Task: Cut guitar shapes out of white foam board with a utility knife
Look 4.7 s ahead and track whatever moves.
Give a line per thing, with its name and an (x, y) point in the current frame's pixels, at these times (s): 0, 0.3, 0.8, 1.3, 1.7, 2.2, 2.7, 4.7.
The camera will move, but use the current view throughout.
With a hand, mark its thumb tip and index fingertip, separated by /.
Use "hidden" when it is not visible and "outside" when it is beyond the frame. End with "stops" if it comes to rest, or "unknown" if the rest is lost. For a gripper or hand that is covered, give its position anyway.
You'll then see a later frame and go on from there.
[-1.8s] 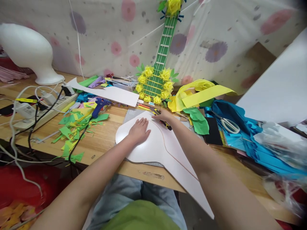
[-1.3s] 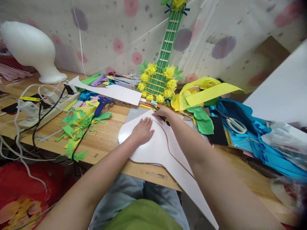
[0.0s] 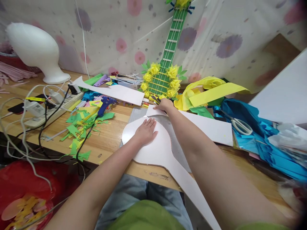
wide white foam board offcut: (199, 125) (197, 118) (194, 109) (194, 105) (197, 104) (198, 112) (198, 112) (205, 121)
black and yellow utility knife: (158, 102) (159, 100) (157, 98) (156, 96) (157, 95) (156, 112) (156, 115) (172, 123)
right hand: (154, 109)/(160, 106) (153, 108)/(159, 103) (153, 106)/(158, 101) (153, 105)/(159, 100) (154, 105)/(160, 101) (151, 115)/(155, 114) (152, 118)/(155, 116) (161, 126)/(169, 121)

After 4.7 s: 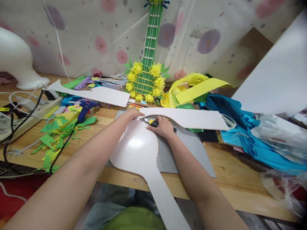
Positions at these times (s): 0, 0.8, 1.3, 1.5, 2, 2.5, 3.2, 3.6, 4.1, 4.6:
white guitar-shaped foam board: (139, 152) (139, 152) (139, 152) (139, 149) (142, 144) (141, 137) (152, 99) (141, 106) (140, 105) (143, 105)
wide white foam board offcut: (189, 119) (109, 37) (96, 74) (93, 84) stops
black and yellow utility knife: (156, 124) (158, 124) (158, 124) (158, 123) (166, 121) (171, 122) (186, 135) stops
left hand: (144, 117)/(139, 112) (126, 94)/(125, 96) unknown
right hand: (147, 127)/(156, 121) (148, 127)/(156, 121) (148, 126)/(156, 121) (150, 124)/(157, 121) (159, 118)/(166, 117) (164, 116)/(168, 116) (162, 95)/(157, 93) (165, 117)/(159, 111) (154, 119)/(155, 115) (159, 119)/(159, 115)

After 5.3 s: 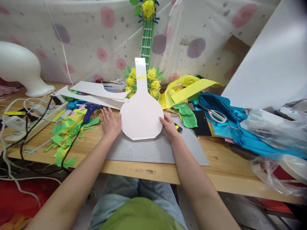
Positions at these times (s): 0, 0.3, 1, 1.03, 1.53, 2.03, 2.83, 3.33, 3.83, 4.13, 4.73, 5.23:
white guitar-shaped foam board: (141, 111) (144, 111) (144, 121) (144, 122) (142, 124) (145, 126) (138, 121) (139, 131) (145, 135) (144, 131) (143, 116) (143, 115)
small yellow paper scrap: (141, 78) (141, 78) (141, 78) (141, 78) (141, 78) (118, 96) (118, 106) (117, 112) stops
left hand: (120, 115)/(110, 107) (130, 116)/(125, 108) (126, 112)/(126, 113) (128, 112)/(128, 114) (124, 115)/(126, 120) (116, 100)/(117, 105) (90, 112)/(96, 116) (121, 133)/(126, 121) (118, 127)/(131, 117) (126, 116)/(137, 105) (128, 118)/(127, 116) (128, 120)/(127, 117)
right hand: (159, 118)/(157, 113) (163, 117)/(161, 113) (163, 117)/(161, 113) (163, 117)/(161, 113) (163, 117)/(158, 117) (164, 116)/(160, 113) (154, 136)/(146, 131) (162, 124)/(159, 121) (170, 117)/(166, 118) (167, 122)/(166, 123) (167, 119)/(167, 121) (176, 119)/(175, 120)

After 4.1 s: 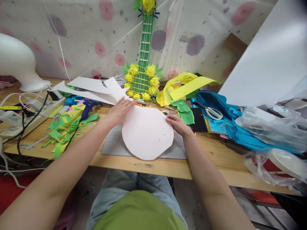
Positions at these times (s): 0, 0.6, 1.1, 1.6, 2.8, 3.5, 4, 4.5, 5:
white guitar-shaped foam board: (143, 127) (142, 112) (142, 111) (143, 114) (158, 140) (144, 136) stops
black and yellow utility knife: (166, 114) (166, 114) (166, 114) (166, 114) (166, 114) (165, 115) (159, 113) (152, 114) (155, 115)
left hand: (125, 112)/(137, 101) (128, 114)/(127, 112) (127, 115)/(126, 113) (129, 117)/(127, 115) (125, 114)/(127, 118) (142, 131)/(145, 125) (153, 131)/(152, 123) stops
right hand: (166, 119)/(164, 119) (166, 116)/(165, 117) (174, 116)/(174, 117) (167, 121)/(171, 117) (162, 120)/(161, 121) (166, 119)/(168, 113) (157, 118)/(157, 114) (154, 118)/(150, 115) (156, 118)/(153, 116)

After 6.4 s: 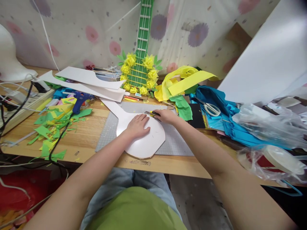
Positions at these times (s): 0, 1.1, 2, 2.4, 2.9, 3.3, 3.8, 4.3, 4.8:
black and yellow utility knife: (156, 114) (158, 113) (159, 115) (159, 113) (164, 116) (158, 114) (162, 115) (167, 117) (157, 112)
left hand: (149, 128)/(149, 119) (149, 128)/(149, 119) (149, 127)/(149, 118) (149, 127)/(149, 118) (149, 127)/(149, 118) (149, 127)/(149, 118) (149, 128)/(149, 118) (148, 127)/(148, 118) (146, 121)/(149, 116)
right hand: (155, 116)/(153, 112) (157, 116)/(154, 113) (158, 118)/(156, 113) (158, 116)/(154, 113) (162, 119)/(160, 116) (156, 116)/(154, 113) (160, 118)/(157, 116) (163, 119)/(161, 116) (156, 115)/(154, 112)

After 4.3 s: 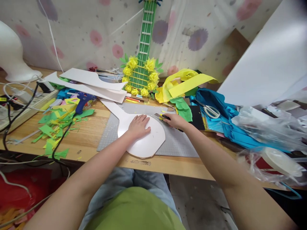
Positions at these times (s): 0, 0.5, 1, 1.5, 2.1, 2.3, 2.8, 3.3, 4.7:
white guitar-shaped foam board: (139, 132) (137, 130) (137, 130) (137, 130) (137, 124) (136, 124) (136, 124) (136, 124) (135, 119)
black and yellow utility knife: (167, 118) (157, 113) (162, 116) (166, 120) (161, 111) (160, 112) (165, 115) (168, 120) (163, 113)
left hand: (149, 127)/(149, 119) (147, 122)/(150, 117) (148, 123)/(151, 117) (148, 123)/(151, 117) (153, 119)/(154, 114) (153, 121)/(154, 115) (153, 121)/(154, 116) (153, 121)/(154, 116) (154, 117)/(156, 113)
right hand: (163, 120)/(162, 117) (156, 117)/(155, 114) (161, 119)/(159, 117) (165, 123)/(164, 121) (159, 113)/(158, 111) (158, 115)/(157, 113) (163, 118)/(163, 117) (165, 122)/(166, 122) (162, 114)/(162, 115)

